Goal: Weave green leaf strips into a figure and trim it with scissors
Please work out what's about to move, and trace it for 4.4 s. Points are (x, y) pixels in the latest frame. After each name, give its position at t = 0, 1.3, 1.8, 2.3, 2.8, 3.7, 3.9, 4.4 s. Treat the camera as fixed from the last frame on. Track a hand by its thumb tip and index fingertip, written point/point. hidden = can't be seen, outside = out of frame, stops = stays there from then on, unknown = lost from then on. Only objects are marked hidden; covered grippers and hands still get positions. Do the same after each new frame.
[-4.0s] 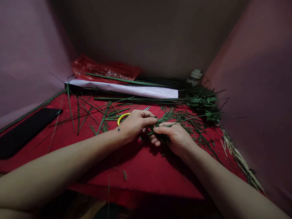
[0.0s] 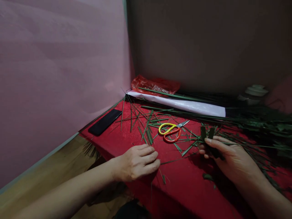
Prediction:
long thin leaf rib: (119, 116) hidden hidden hidden hidden hidden (139, 120) (142, 95)
left hand: (152, 169)/(160, 163) (180, 191)/(183, 181) (148, 125)/(152, 124) (138, 123)/(138, 123) (137, 124)/(138, 125) (140, 122)/(139, 125) (142, 120)/(139, 124) (145, 89)/(146, 88)

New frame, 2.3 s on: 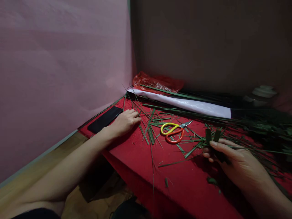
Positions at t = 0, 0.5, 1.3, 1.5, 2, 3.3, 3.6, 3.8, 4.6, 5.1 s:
woven green leaf figure: (214, 142) (213, 142) (211, 142) (210, 143) (210, 142) (211, 143) (211, 142) (211, 143) (214, 142) (219, 136)
long thin leaf rib: hidden hidden hidden (142, 119) (153, 93) (177, 97) (175, 101) (175, 103) (205, 115) (232, 133)
left hand: (139, 121)/(140, 122) (138, 122)/(139, 124) (142, 121)/(140, 124) (143, 119)/(140, 123) (149, 86)/(150, 85) (169, 100)/(168, 101) (170, 98)/(169, 98) (171, 97)/(172, 98) (189, 111)/(187, 113) (208, 131)/(208, 135)
right hand: (210, 146)/(208, 146) (210, 142)/(212, 146) (208, 143)/(211, 146) (208, 142)/(209, 145) (208, 142)/(209, 145) (209, 142)/(210, 145) (209, 142)/(210, 144) (210, 141)/(210, 143) (212, 141)/(213, 144) (217, 136)/(218, 136)

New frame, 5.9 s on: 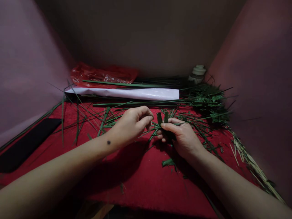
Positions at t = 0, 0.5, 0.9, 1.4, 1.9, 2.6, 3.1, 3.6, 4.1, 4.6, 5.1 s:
woven green leaf figure: (164, 125) (163, 127) (162, 128) (162, 127) (162, 129) (164, 127) (169, 122) stops
long thin leaf rib: hidden hidden hidden hidden hidden hidden (150, 131) (156, 131) (157, 131) (151, 139) (141, 155)
left hand: (154, 119)/(154, 123) (163, 118)/(156, 126) (159, 121)/(159, 125) (157, 122)/(160, 121) (158, 124)/(162, 124) (160, 121)/(162, 116) (155, 121)/(152, 127) (161, 126)/(163, 129) (163, 126)/(160, 133) (164, 127)/(163, 133) (165, 125)/(163, 132)
right hand: (161, 125)/(165, 125) (160, 127)/(162, 128) (160, 128)/(160, 129) (161, 126)/(165, 128) (158, 130)/(158, 132) (160, 128)/(160, 129) (165, 123)/(169, 125) (169, 121)/(168, 122) (170, 122)/(168, 123) stops

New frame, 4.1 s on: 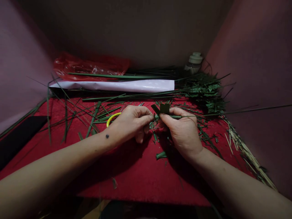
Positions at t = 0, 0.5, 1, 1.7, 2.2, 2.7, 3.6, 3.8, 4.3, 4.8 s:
woven green leaf figure: (163, 114) (163, 115) (163, 114) (161, 116) (160, 116) (160, 117) (161, 118) (161, 119) stops
long thin leaf rib: (148, 125) (143, 132) (131, 150) (122, 152) (123, 150) (110, 162) (112, 160) stops
left hand: (155, 118)/(152, 126) (156, 120)/(155, 126) (157, 118)/(156, 125) (157, 119)/(156, 124) (156, 119)/(155, 123) (155, 118)/(154, 120) (154, 119)/(154, 119) (154, 119)/(154, 120) stops
right hand: (163, 114)/(160, 116) (164, 116)/(160, 118) (163, 116)/(160, 118) (161, 117)/(159, 121) (160, 118)/(158, 122) (159, 115)/(157, 117) (159, 114)/(158, 117) (159, 115)/(158, 118) stops

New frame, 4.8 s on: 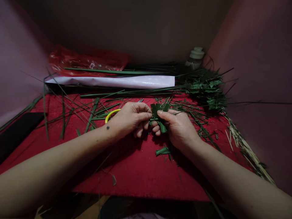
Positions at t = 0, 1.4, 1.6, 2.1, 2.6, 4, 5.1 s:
long thin leaf rib: (109, 156) (121, 128) (119, 134) (112, 148) (109, 152) (107, 154) (124, 149)
left hand: (154, 116)/(153, 117) (149, 119)/(147, 120) (150, 121)/(149, 121) (152, 118)/(148, 122) (151, 120)/(150, 123) stops
right hand: (157, 112)/(158, 116) (157, 113)/(159, 115) (153, 116)/(154, 119) (155, 116)/(154, 117) (154, 116)/(154, 118) (151, 119)/(154, 119) (153, 119)/(153, 119)

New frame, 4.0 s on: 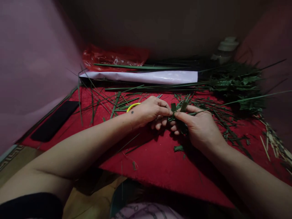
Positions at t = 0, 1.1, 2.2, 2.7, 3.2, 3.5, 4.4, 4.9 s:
long thin leaf rib: (130, 141) (145, 139) (147, 139) (143, 140) (137, 140) (134, 139) (147, 137) (147, 140)
left hand: (172, 114)/(171, 118) (172, 115)/(171, 118) (170, 116)/(170, 118) (169, 117)/(169, 120) (168, 118)/(168, 120) (168, 119)/(167, 121) (168, 117)/(166, 121) (166, 117)/(165, 118)
right hand: (172, 113)/(175, 113) (174, 113)/(174, 113) (172, 116)/(173, 114) (171, 116)/(173, 113) (171, 117)/(172, 114) (171, 117)/(170, 115) (172, 116)/(171, 117) (173, 117)/(171, 118)

